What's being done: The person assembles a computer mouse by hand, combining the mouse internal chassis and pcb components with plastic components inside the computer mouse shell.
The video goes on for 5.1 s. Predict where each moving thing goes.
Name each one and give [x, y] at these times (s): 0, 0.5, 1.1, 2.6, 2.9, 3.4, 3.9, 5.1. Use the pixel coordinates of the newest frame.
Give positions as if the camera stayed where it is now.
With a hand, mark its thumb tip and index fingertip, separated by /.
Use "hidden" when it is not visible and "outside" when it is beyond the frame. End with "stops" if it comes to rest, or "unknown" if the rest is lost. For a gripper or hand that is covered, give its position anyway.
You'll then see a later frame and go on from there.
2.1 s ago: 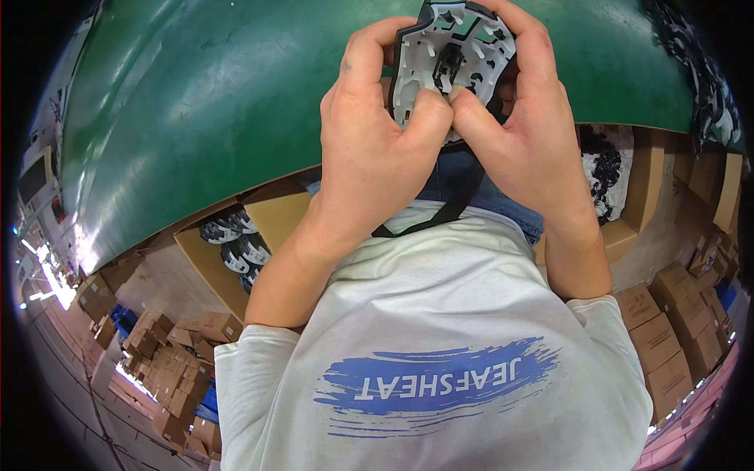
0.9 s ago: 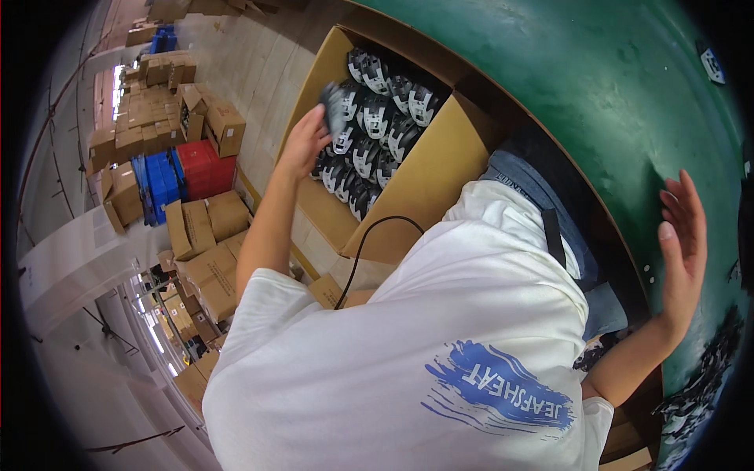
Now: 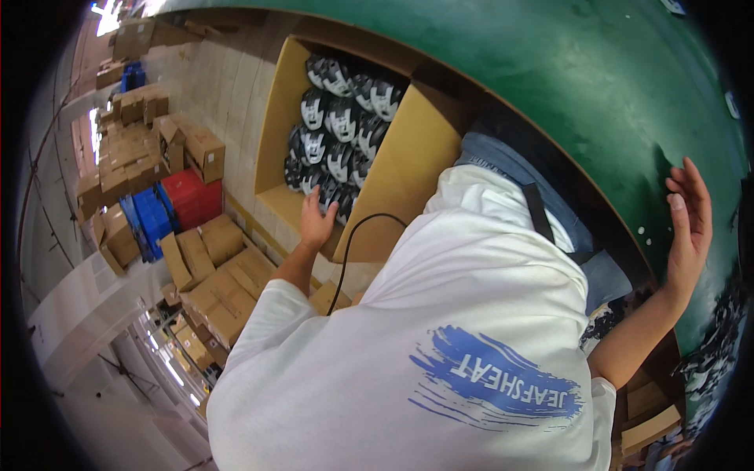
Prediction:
black and white mouse shell: hidden hidden hidden [694, 229] [690, 240] [686, 233] [680, 239] [664, 245]
small black plastic bracket: hidden hidden hidden [695, 242] [691, 236] [688, 225] [682, 230] [666, 242]
left hand: [332, 203]/[314, 186] outside unknown
right hand: [677, 196]/[684, 162] [673, 218]/[686, 186] [716, 288]/[719, 283] [690, 255]/[699, 262] [689, 244]/[696, 248] [681, 236]/[699, 225] [685, 243]/[695, 243] [667, 263]/[694, 235]

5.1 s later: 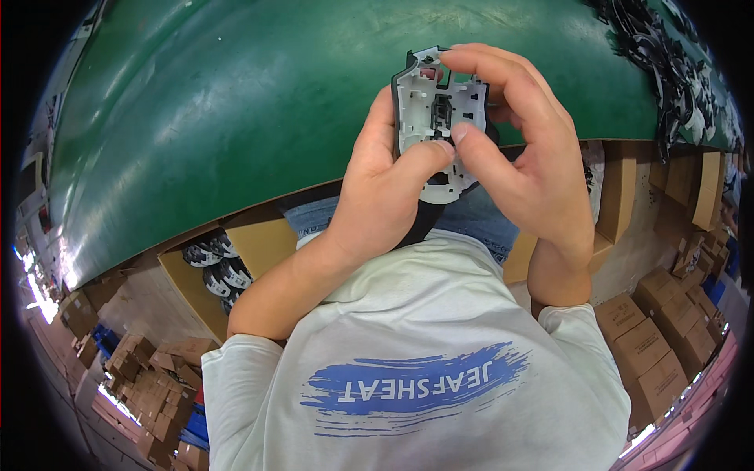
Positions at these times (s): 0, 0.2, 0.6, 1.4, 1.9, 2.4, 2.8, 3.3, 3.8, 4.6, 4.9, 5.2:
black and white mouse shell: [439, 125] [431, 120] [437, 109] [430, 97] [342, 156] [316, 255] [313, 235] [299, 252] [292, 241] [253, 258] [250, 272] [247, 276]
small black plastic bracket: [442, 117] [435, 113] [435, 107] [424, 91] hidden hidden hidden hidden hidden hidden [248, 274] [244, 275]
left hand: [438, 147]/[439, 82] [426, 137]/[421, 78] [421, 132]/[404, 68] [423, 122]/[398, 59] [286, 173]/[348, 125] [299, 221]/[304, 220] [310, 226]/[309, 201] [258, 261]/[266, 204] [257, 264]/[261, 196] [239, 272]/[254, 236] [220, 291]/[231, 245] [218, 298]/[237, 241]
right hand: [473, 129]/[454, 65] [469, 126]/[447, 63] [449, 133]/[455, 77] [440, 109]/[445, 32] [353, 158]/[316, 73] [317, 259]/[289, 256] [332, 238]/[306, 226] [347, 272]/[293, 213] [338, 267]/[289, 200] [298, 262]/[256, 270] [283, 300]/[243, 296] [288, 313]/[254, 274]

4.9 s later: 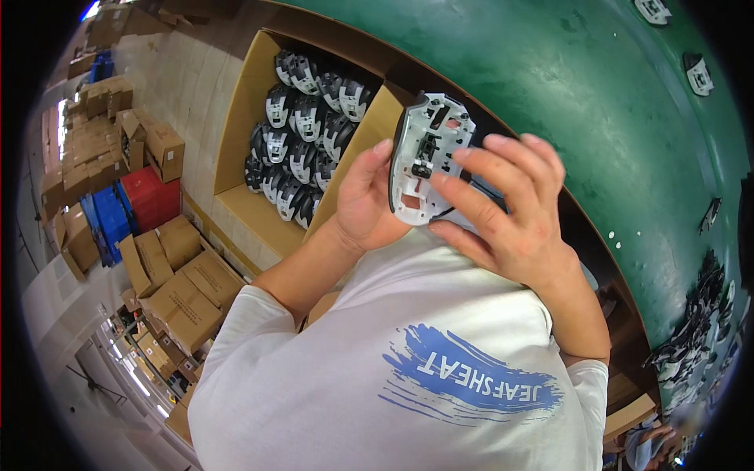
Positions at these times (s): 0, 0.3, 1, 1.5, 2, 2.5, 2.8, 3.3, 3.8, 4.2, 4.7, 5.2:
black and white mouse shell: [429, 158] [454, 168] [480, 124] [295, 91] [285, 167] [314, 163] hidden hidden hidden hidden hidden hidden
black and white mouse shell: [652, 9] [652, 9] [652, 9] [652, 9] [652, 9] [652, 9] [652, 9] hidden hidden [706, 200] [697, 216] [673, 230]
small black plastic bracket: [424, 157] [451, 163] [471, 118] hidden hidden hidden hidden hidden hidden hidden hidden hidden
small black plastic bracket: hidden hidden hidden hidden hidden hidden hidden hidden hidden [696, 264] [699, 278] [664, 229]
left hand: [371, 135]/[434, 116] [393, 146]/[472, 131] [429, 96]/[493, 93] [296, 95]/[283, 84] [294, 172]/[274, 157] [325, 173]/[304, 152] [278, 91]/[265, 74] unknown
right hand: [452, 220]/[444, 182] [455, 239]/[476, 179] [499, 205]/[521, 160] [580, 185]/[585, 162] [577, 185]/[580, 163] [577, 192]/[584, 173] [601, 215]/[611, 196] [633, 213]/[641, 195] [696, 276]/[699, 274] [693, 271]/[697, 274] [696, 282]/[704, 279] [666, 236]/[678, 228]

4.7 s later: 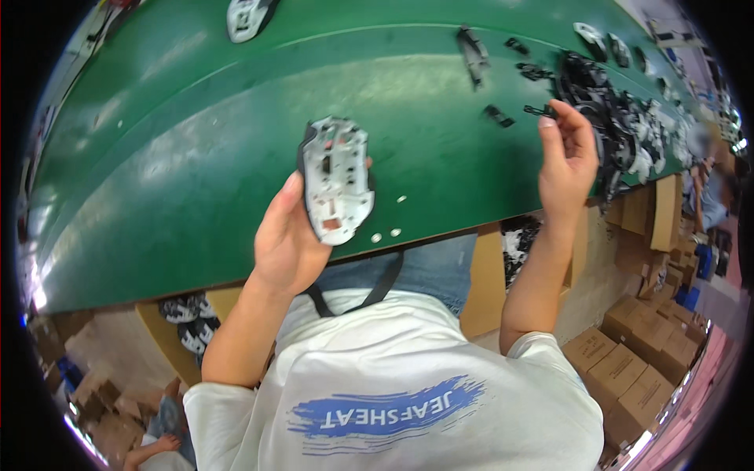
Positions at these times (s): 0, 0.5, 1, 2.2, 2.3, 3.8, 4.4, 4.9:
black and white mouse shell: [336, 179] [363, 205] [376, 210] [383, 213] [386, 214] [387, 213] [385, 214] [385, 198]
small black plastic bracket: [541, 112] [371, 203] [379, 209] [384, 209] [386, 209] [386, 212] [384, 212] [384, 195]
left hand: [288, 172]/[334, 141] [318, 199]/[370, 160] [336, 207]/[375, 166] [390, 256]/[364, 161] [392, 255]/[364, 160] [385, 234]/[378, 177] [381, 233]/[378, 183] [369, 212]/[359, 165]
right hand: [541, 119]/[549, 103] [383, 201]/[386, 176] [387, 201]/[393, 192] [402, 211]/[400, 202] [404, 209]/[402, 200] [406, 212]/[409, 208] [403, 231]/[412, 172] [394, 215]/[414, 153]

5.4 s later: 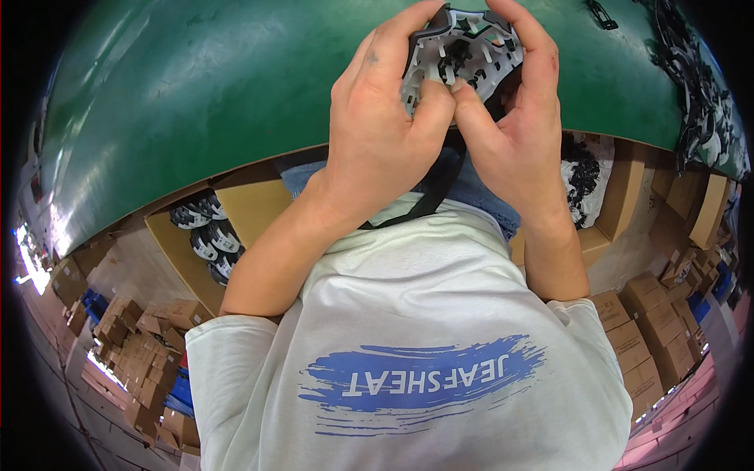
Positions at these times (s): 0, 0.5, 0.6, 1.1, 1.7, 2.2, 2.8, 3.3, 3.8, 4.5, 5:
black and white mouse shell: [461, 64] [482, 82] [420, 100] [203, 257] [237, 289] hidden hidden hidden hidden hidden hidden
black and white mouse shell: hidden hidden hidden hidden hidden hidden hidden outside [401, 20] [424, 45] [395, 35]
small black plastic bracket: [602, 14] [602, 14] [602, 14] [602, 14] [602, 14] [602, 14] [602, 14] [542, 10] [459, 16] [426, 56] [397, 11]
left hand: [463, 110]/[435, 9] [431, 137]/[405, 51] [375, 162]/[391, 73] [203, 266]/[203, 254] [243, 296]/[225, 297] [140, 221]/[118, 219] unknown
right hand: [461, 84]/[496, 0] [469, 99]/[467, 0] [430, 118]/[411, 10] [342, 107]/[302, 48] [369, 76]/[334, 37] [354, 110]/[314, 76] [621, 47]/[624, 37] [560, 27]/[553, 6] [491, 50]/[486, 7] [479, 58]/[474, 24] [429, 58]/[448, 20]

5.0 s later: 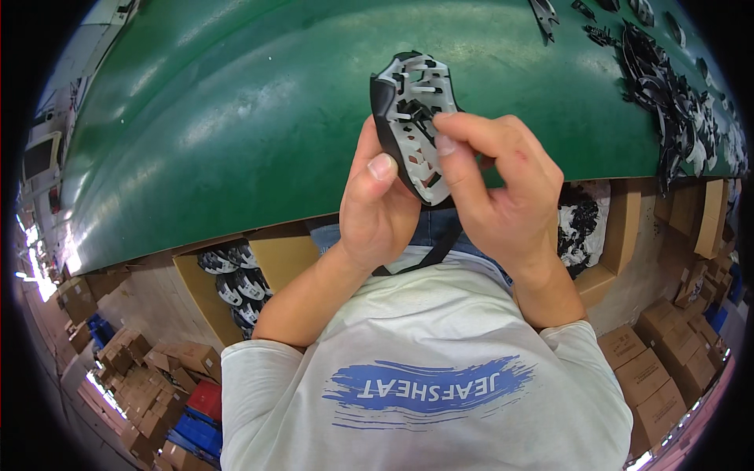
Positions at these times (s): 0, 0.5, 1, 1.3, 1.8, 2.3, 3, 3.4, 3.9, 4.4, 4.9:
black and white mouse shell: [416, 126] [430, 132] [438, 139] [439, 139] [442, 145] [447, 142] [457, 147] stops
small black plastic bracket: [421, 119] [433, 133] [436, 136] [438, 133] [436, 139] [440, 139] [460, 143] [459, 145] [463, 143] stops
left hand: [379, 154]/[414, 100] [385, 141]/[429, 104] [385, 144]/[439, 111] [377, 143]/[440, 116] [391, 144]/[444, 121] [387, 142]/[449, 126] [420, 150]/[461, 120] [422, 151]/[455, 117] [425, 150]/[462, 121] [405, 140]/[463, 126] [432, 154]/[457, 116]
right hand: [440, 144]/[451, 119] [455, 136]/[459, 120] [468, 153]/[466, 123] [465, 155]/[461, 126] [457, 165]/[452, 126] [476, 136]/[473, 113] [493, 133]/[499, 124] [486, 134]/[494, 126] [484, 129]/[493, 121] [483, 164]/[484, 138] [477, 171]/[482, 150]

